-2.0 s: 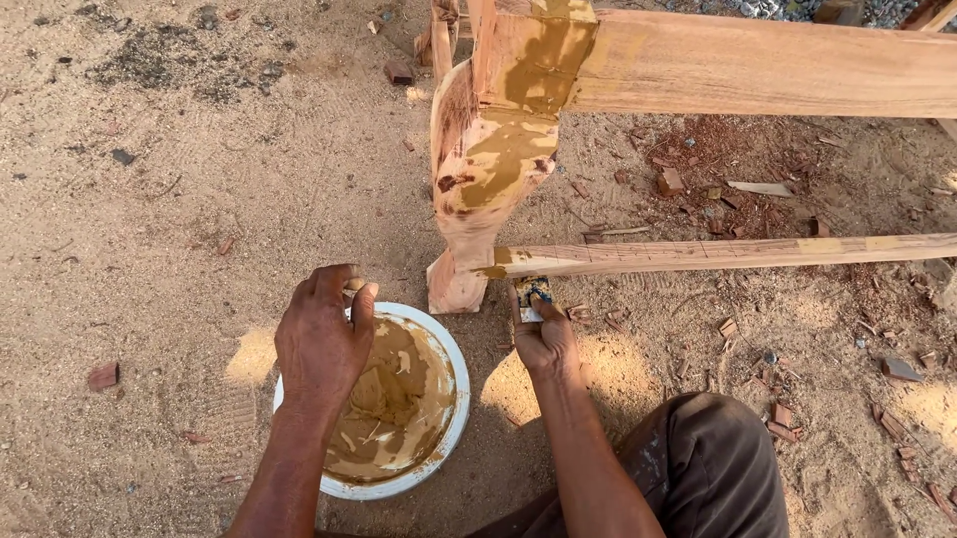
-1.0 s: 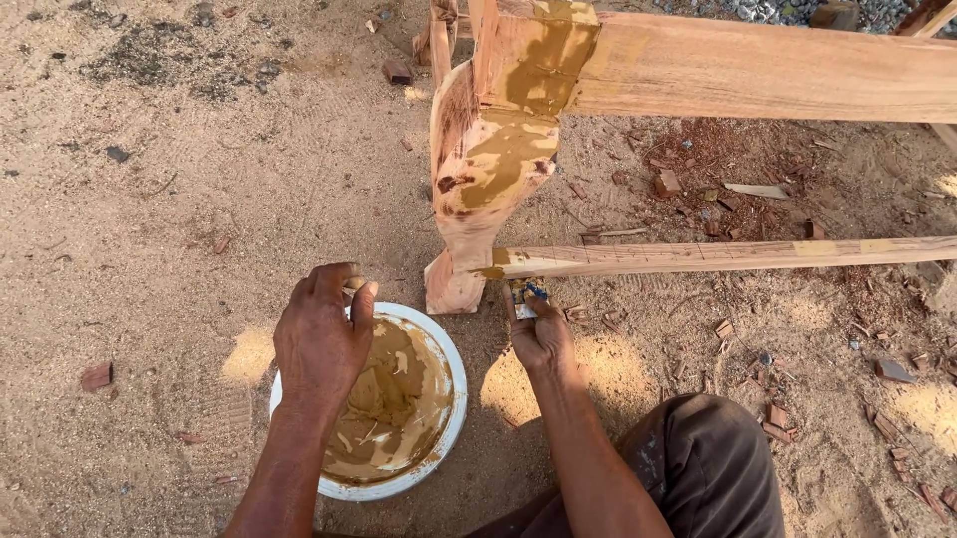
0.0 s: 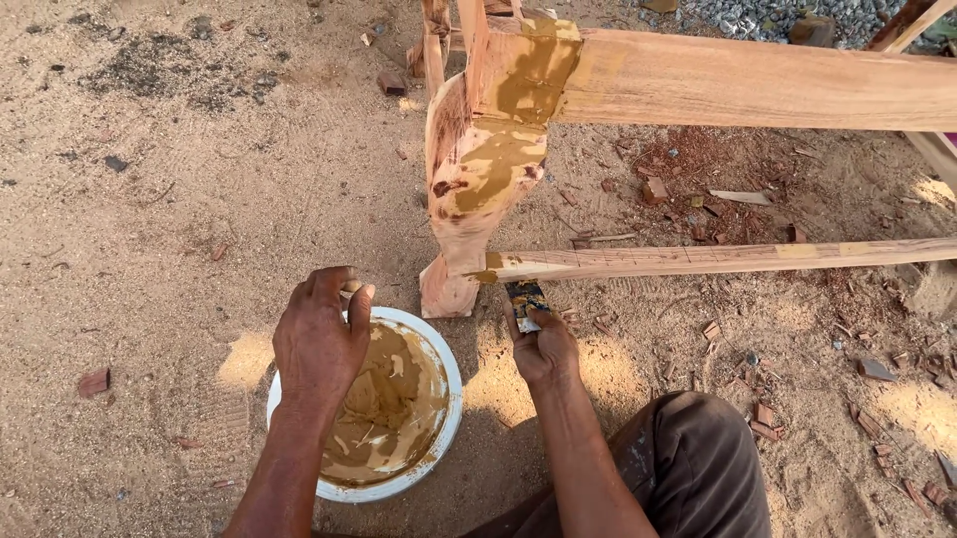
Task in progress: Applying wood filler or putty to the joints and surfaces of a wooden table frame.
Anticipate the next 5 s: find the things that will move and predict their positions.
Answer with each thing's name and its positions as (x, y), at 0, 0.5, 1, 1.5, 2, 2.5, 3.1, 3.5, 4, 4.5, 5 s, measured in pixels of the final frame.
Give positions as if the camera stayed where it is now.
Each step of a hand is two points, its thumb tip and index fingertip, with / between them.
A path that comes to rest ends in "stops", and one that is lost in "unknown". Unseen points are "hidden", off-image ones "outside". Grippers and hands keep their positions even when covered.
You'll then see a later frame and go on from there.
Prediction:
blue putty scraper: (526, 305) (527, 307) (525, 309) (520, 319) (414, 346) (441, 327) (454, 339) (466, 335) (502, 334) (508, 317) (530, 311)
left hand: (368, 293)/(348, 280) (365, 293)/(344, 277) (365, 295)/(346, 279) (363, 280)/(345, 264) (347, 276)/(330, 263) (350, 280)/(329, 266) (353, 284)/(338, 272) (359, 286)/(343, 274) stops
right hand: (534, 307)/(531, 303) (532, 310)/(531, 303) (531, 315)/(535, 295) (527, 328)/(531, 311) (431, 357)/(421, 336) (460, 345)/(459, 334) (467, 357)/(464, 335) (481, 350)/(480, 327) (512, 345)/(514, 343) (514, 317)/(514, 315) (534, 312)/(529, 311)

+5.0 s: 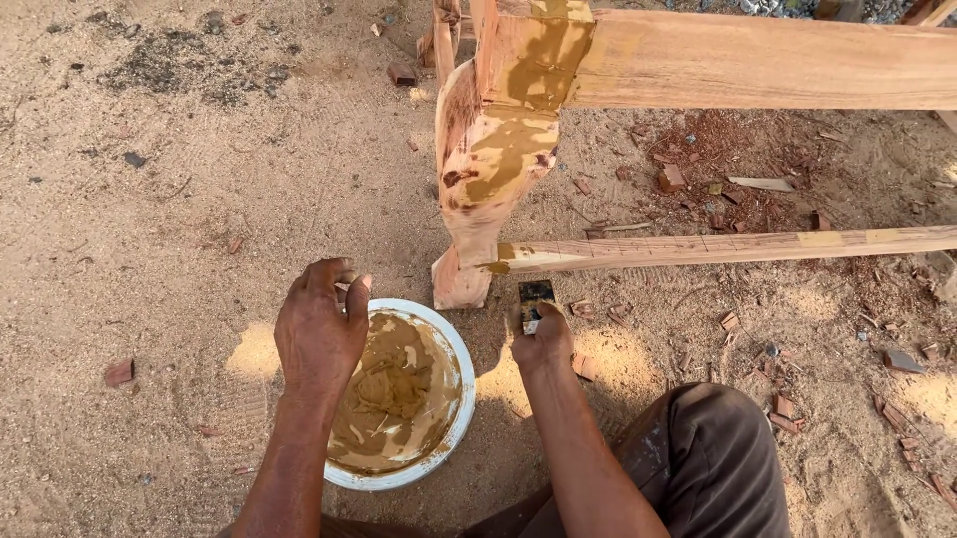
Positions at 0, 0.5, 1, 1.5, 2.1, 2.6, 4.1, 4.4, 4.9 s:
blue putty scraper: (537, 303) (534, 304) (508, 290) (503, 293) (492, 288) (486, 303) (508, 295) (548, 267) (525, 257)
right hand: (541, 304)/(536, 304) (534, 311)/(546, 301) (510, 288)/(515, 286) (503, 289)/(510, 286) (488, 289)/(498, 283) (484, 313)/(493, 307) (509, 303)/(520, 292) (556, 274)/(561, 263) (533, 257)/(540, 249)

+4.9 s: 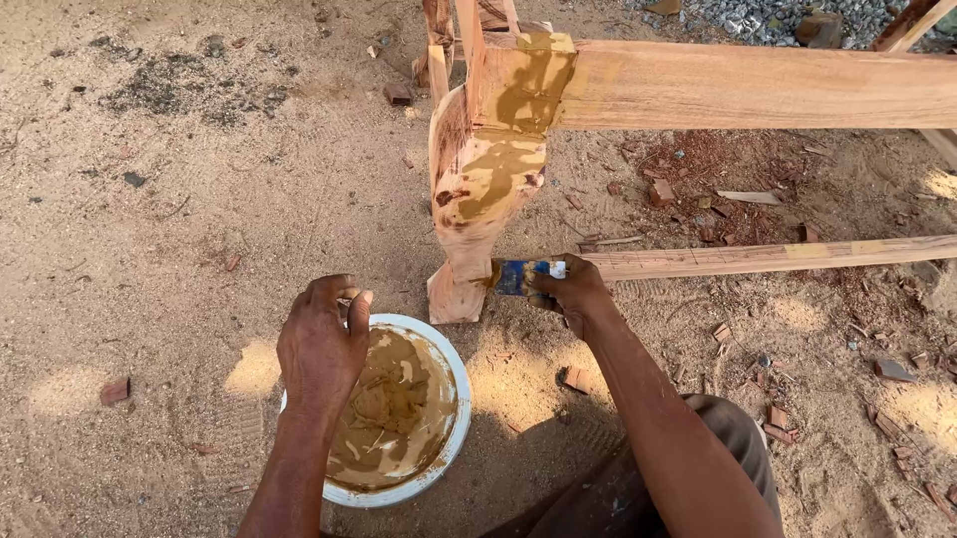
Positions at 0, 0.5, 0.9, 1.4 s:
blue putty scraper: (525, 276) (527, 273) (549, 259) (519, 333)
right hand: (532, 276)/(539, 268) (532, 274)/(537, 264) (561, 260)/(565, 253) (530, 337)/(531, 334)

